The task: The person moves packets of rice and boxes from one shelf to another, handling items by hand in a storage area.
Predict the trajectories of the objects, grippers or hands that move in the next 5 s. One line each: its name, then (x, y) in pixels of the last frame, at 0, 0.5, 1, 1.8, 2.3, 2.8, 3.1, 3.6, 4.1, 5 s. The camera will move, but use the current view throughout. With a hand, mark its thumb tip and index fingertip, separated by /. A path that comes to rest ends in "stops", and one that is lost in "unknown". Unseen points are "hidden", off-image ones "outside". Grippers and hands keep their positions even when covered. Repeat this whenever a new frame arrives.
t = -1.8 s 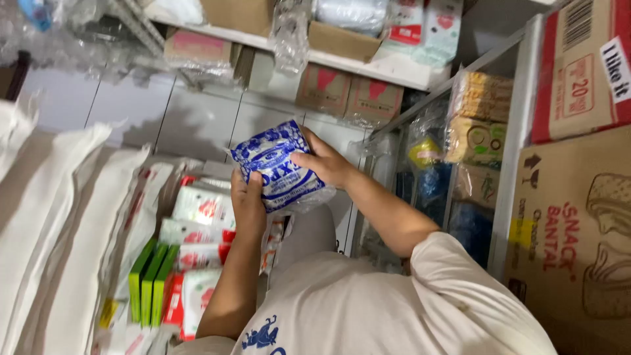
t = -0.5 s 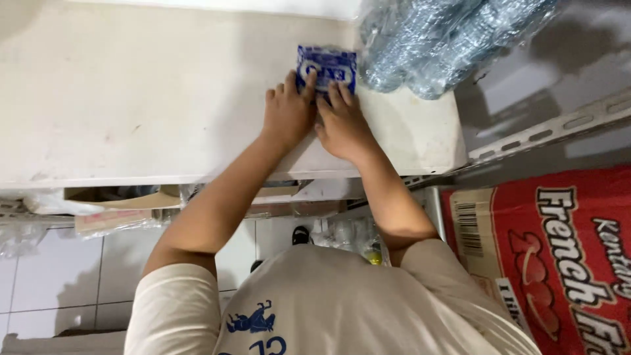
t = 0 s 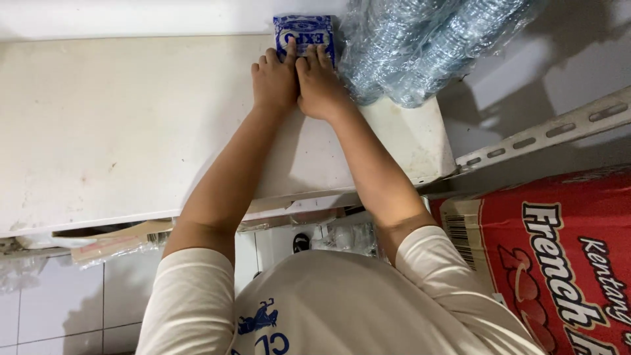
blue and white EXPO packet: (304, 41) (303, 61) (303, 61) hidden hidden hidden hidden hidden hidden hidden
left hand: (293, 71)/(291, 39) (257, 163)/(248, 132) outside outside outside outside outside outside outside unknown
right hand: (304, 93)/(304, 62) (275, 170)/(257, 133) (193, 349)/(163, 352) outside outside outside outside outside outside unknown

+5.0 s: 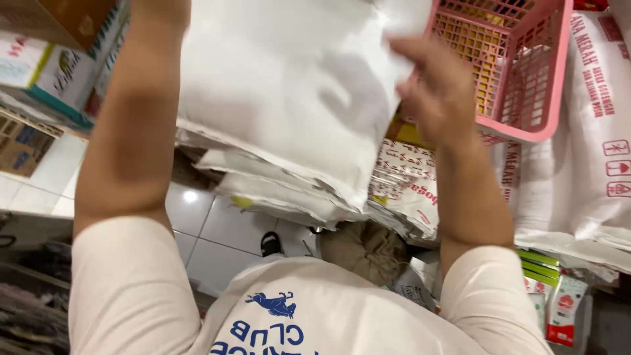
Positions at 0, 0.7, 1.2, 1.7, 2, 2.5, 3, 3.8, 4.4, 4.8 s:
blue and white EXPO packet: hidden hidden outside (334, 145) (351, 175) (349, 197) (387, 228) (453, 313) outside outside

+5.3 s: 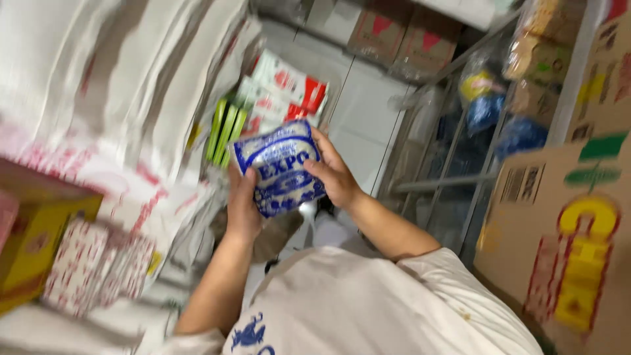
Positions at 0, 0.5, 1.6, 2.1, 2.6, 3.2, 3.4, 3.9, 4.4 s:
blue and white EXPO packet: (279, 168) (338, 43) outside outside outside outside outside outside hidden
left hand: (249, 169)/(247, 141) (310, 47)/(302, 33) outside outside outside outside outside outside outside
right hand: (306, 162)/(302, 126) (363, 41)/(357, 11) outside outside outside outside outside outside outside

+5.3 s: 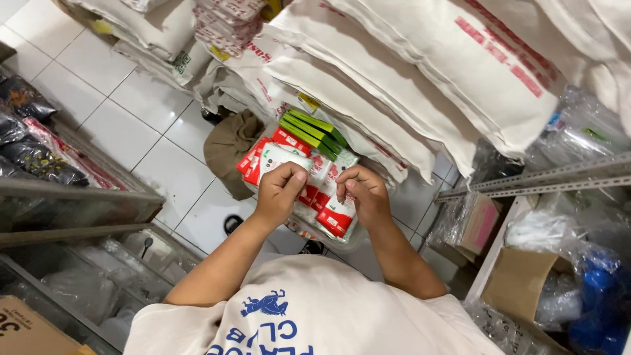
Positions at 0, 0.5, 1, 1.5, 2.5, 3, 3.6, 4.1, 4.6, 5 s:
left hand: (301, 174)/(305, 183) (235, 113)/(242, 125) (194, 76)/(202, 90) (195, 58)/(202, 73) unknown
right hand: (350, 183)/(340, 183) (285, 139)/(279, 140) (238, 101)/(233, 104) (237, 73)/(232, 75) outside unknown

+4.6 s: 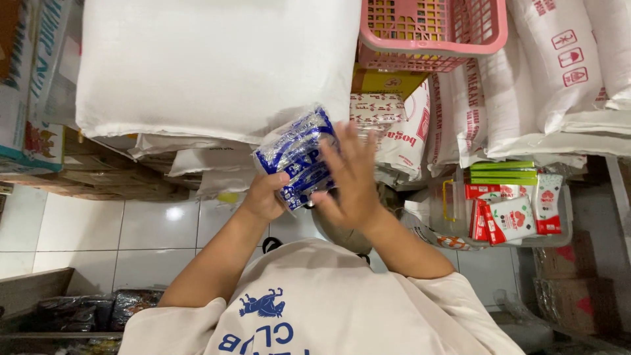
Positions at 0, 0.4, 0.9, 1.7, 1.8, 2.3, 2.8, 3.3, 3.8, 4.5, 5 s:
blue and white EXPO packet: (299, 160) (321, 182) (396, 193) (490, 247) (504, 254) (588, 266) (618, 249) outside outside outside outside
left hand: (288, 178)/(306, 147) (302, 190)/(316, 143) (364, 189)/(377, 157) (416, 203)/(448, 204) (432, 210)/(464, 214) (524, 248)/(515, 210) (581, 224)/(567, 211) (628, 205)/(613, 190) outside outside outside
right hand: (308, 191)/(319, 139) (340, 193)/(347, 145) (383, 240)/(407, 189) (455, 278)/(485, 233) (477, 278)/(505, 234) (563, 282)/(575, 248) (589, 255)/(578, 230) outside outside outside outside

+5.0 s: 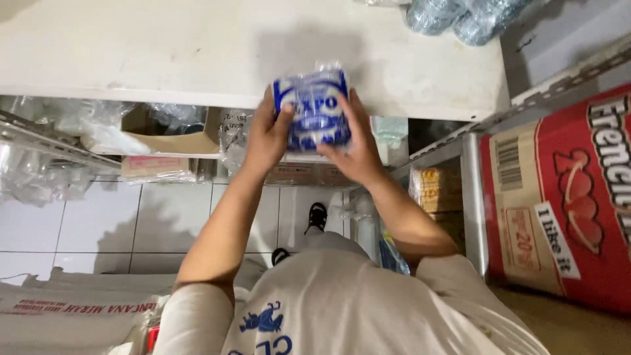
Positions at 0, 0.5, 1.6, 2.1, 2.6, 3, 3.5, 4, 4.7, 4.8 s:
blue and white EXPO packet: (313, 109) (325, 71) outside outside hidden hidden hidden hidden hidden hidden
left hand: (289, 107)/(283, 86) (319, 106)/(307, 56) (283, 95)/(286, 67) (186, 228)/(188, 222) outside outside outside outside outside outside
right hand: (316, 146)/(339, 96) (331, 106)/(337, 71) (288, 147)/(279, 94) (230, 229)/(209, 210) (124, 349)/(111, 352) outside outside outside outside outside

